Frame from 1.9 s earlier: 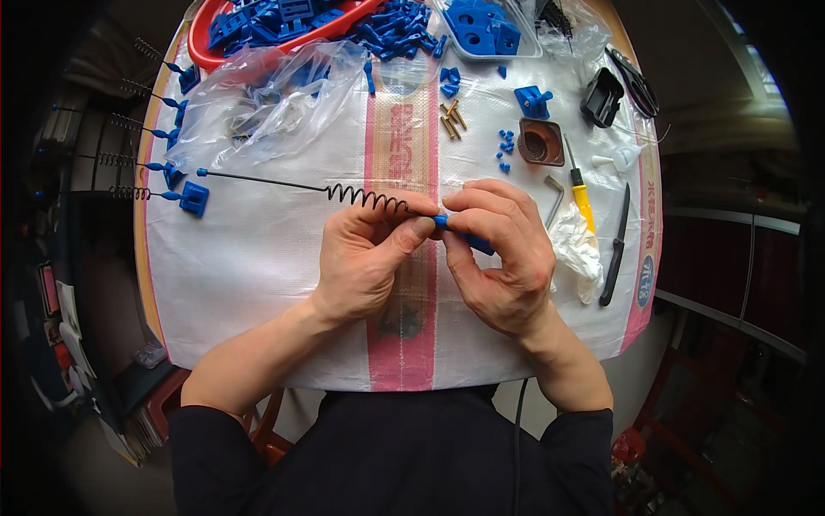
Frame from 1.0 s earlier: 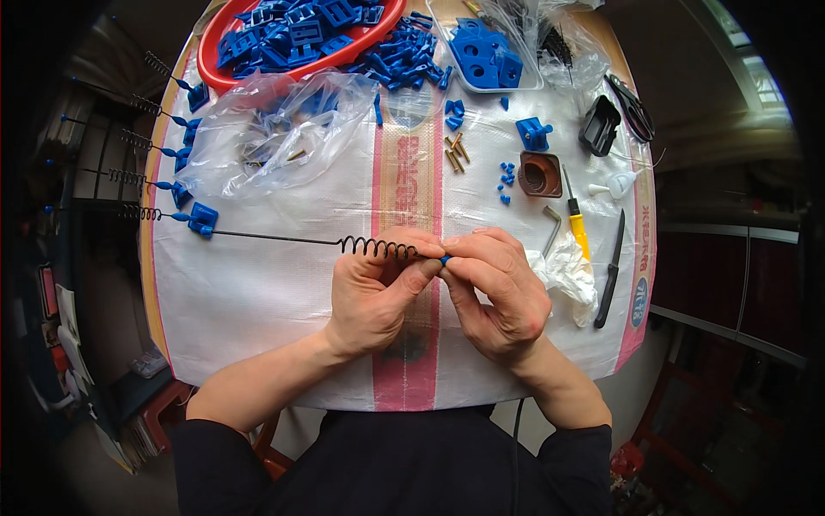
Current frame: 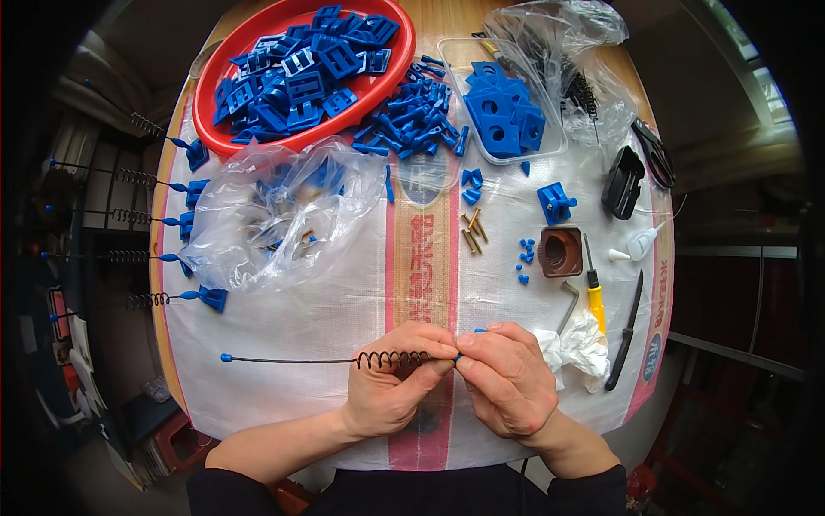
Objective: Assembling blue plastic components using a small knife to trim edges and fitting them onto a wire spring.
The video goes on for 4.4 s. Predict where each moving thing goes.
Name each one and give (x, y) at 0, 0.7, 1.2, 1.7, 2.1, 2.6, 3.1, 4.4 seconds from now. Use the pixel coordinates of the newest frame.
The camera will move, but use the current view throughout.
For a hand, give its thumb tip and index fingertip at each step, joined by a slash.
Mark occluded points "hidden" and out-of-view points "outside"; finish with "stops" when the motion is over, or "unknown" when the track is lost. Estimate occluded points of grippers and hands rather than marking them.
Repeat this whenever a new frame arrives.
black wire spring with blue plastic base: (392, 359) (383, 317) (385, 316) (389, 290) (409, 280) (418, 276) (428, 272) (440, 276)
left hand: (447, 365)/(453, 354) (435, 337)/(442, 323) (438, 341)/(441, 324) (427, 327)/(438, 317) (423, 324)/(441, 318) (433, 340)/(448, 323) (443, 347)/(458, 312) (431, 338)/(451, 311)
right hand: (471, 370)/(468, 358) (459, 347)/(471, 329) (464, 347)/(465, 332) (453, 367)/(452, 349) (451, 378)/(449, 364) (461, 381)/(449, 371) (453, 387)/(446, 376) (431, 415)/(433, 398)

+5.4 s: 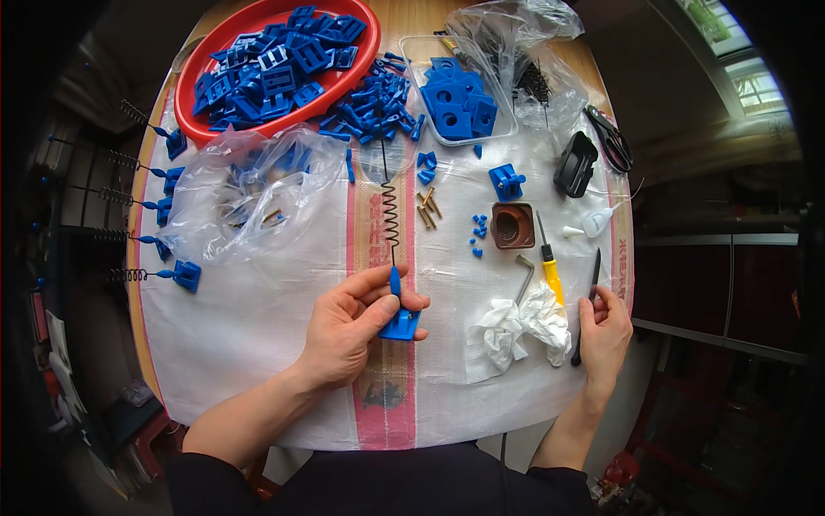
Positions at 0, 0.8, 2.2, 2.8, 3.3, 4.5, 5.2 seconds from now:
black wire spring with blue plastic base: (391, 217) (399, 224) (406, 229) (406, 230) (410, 227) (361, 217) (338, 214)
small black-handled knife: (589, 304) (439, 286) (421, 308) (421, 307) (606, 288) hidden (590, 300)
left hand: (393, 296)/(405, 266) (402, 304)/(416, 281) (409, 314)/(419, 291) (409, 315)/(419, 294) (403, 306)/(418, 287) (385, 295)/(389, 265) (367, 313)/(370, 287)
right hand: (587, 303)/(601, 290) (445, 300)/(444, 284) (433, 312)/(426, 298) (433, 312)/(426, 298) (611, 281)/(615, 264) (534, 207)/(547, 188) (433, 185)/(433, 177)

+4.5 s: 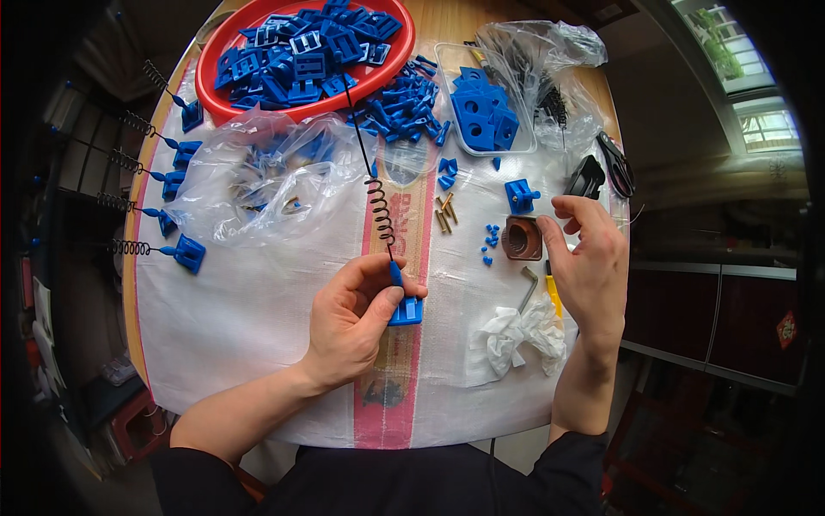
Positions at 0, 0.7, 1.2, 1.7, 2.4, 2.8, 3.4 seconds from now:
black wire spring with blue plastic base: (382, 214) (369, 209) (323, 176) (322, 178) (330, 176) (340, 182) (345, 182)
left hand: (399, 294)/(405, 265) (389, 310)/(393, 285) (360, 250)/(362, 218) (355, 256)/(358, 225) (357, 255)/(359, 230) (366, 267)/(362, 240) (367, 268)/(363, 240)
right hand: (547, 223)/(560, 207) (451, 192)/(452, 183) (456, 199)/(463, 194) (457, 199)/(463, 192) (463, 199)/(469, 194) (464, 199)/(470, 194) unknown

